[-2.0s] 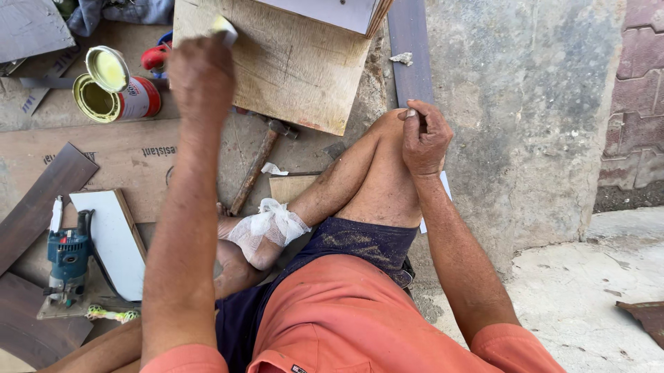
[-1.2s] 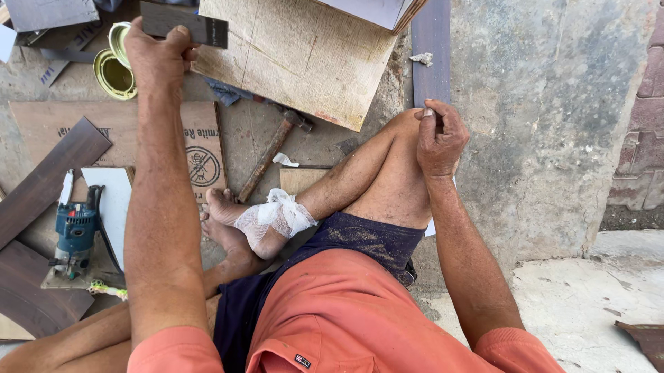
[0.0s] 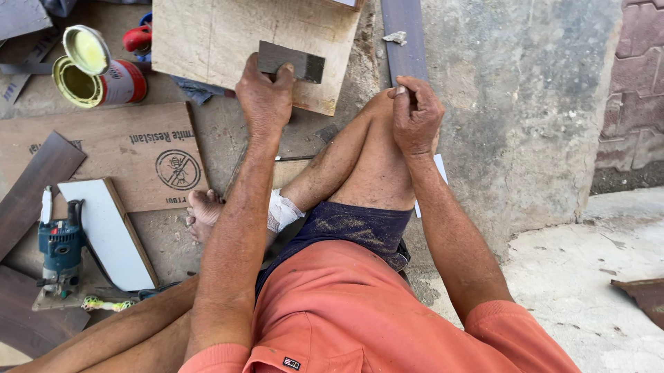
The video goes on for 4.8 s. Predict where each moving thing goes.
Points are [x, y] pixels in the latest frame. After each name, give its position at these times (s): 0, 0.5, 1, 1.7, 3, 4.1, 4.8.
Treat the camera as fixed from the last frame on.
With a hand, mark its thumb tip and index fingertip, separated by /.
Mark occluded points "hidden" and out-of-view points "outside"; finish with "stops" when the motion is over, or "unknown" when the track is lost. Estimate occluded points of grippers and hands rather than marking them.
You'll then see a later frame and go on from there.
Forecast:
small laminate glue spreader, white on one side and dark on the other: [290, 63] [288, 40] [346, 63] [319, 56] [210, 68] [324, 52] [346, 68]
left hand: [283, 64]/[271, 57] [284, 45]/[281, 46] [350, 82]/[345, 65] [318, 54]/[315, 61] [216, 72]/[206, 65] [328, 53]/[324, 47] [338, 62]/[331, 57]
right hand: [404, 89]/[400, 81] [403, 87]/[399, 79] [429, 87]/[426, 79] [426, 86]/[424, 76] [425, 86]/[421, 78] [420, 87]/[416, 77] [417, 88]/[414, 78]

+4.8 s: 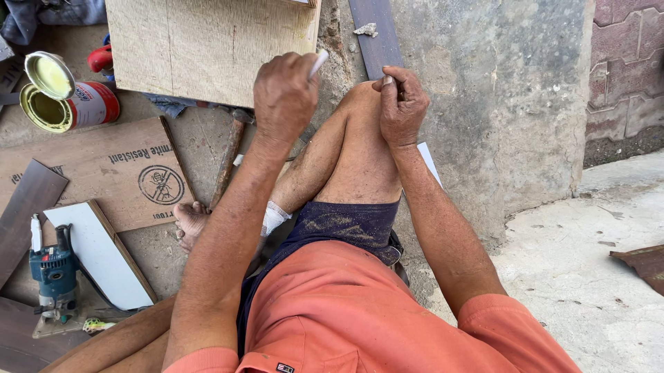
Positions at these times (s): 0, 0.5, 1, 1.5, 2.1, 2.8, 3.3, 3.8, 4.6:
small laminate glue spreader, white on one side and dark on the other: [316, 64] [343, 79] [291, 90] [290, 77] [191, 44] [277, 80] outside outside outside
left hand: [308, 58]/[300, 55] [330, 72]/[336, 56] [275, 81]/[295, 79] [272, 74]/[287, 67] [199, 47]/[195, 57] [270, 74]/[273, 84] outside outside outside
right hand: [390, 76]/[385, 67] [395, 76]/[391, 68] [392, 78]/[386, 68] [394, 76]/[389, 67] [402, 69]/[395, 61] [405, 63]/[399, 54] [402, 61]/[395, 51] [398, 63]/[391, 54] [397, 64]/[390, 57]

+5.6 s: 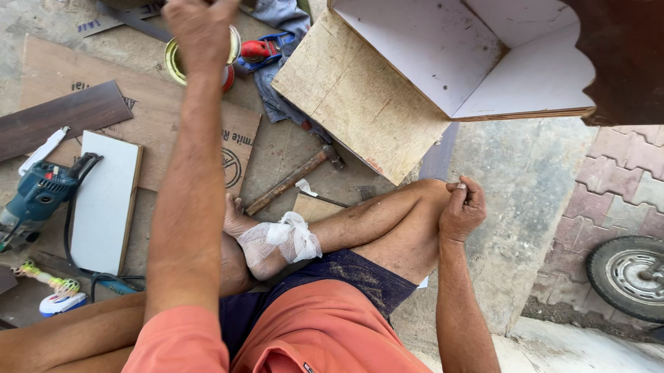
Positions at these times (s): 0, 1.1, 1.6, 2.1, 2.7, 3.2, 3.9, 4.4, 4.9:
small laminate glue spreader, white on one side and dark on the other: hidden [328, 33] [288, 25] [333, 32] [248, 112] [262, 112] [395, 81] [372, 83] [388, 158]
right hand: [464, 185]/[460, 177] [462, 183]/[459, 176] [460, 183]/[457, 176] [462, 182]/[459, 174] [462, 182]/[459, 174] [464, 182]/[462, 172] [467, 178]/[465, 169] [473, 178]/[470, 168] [478, 176]/[476, 166]

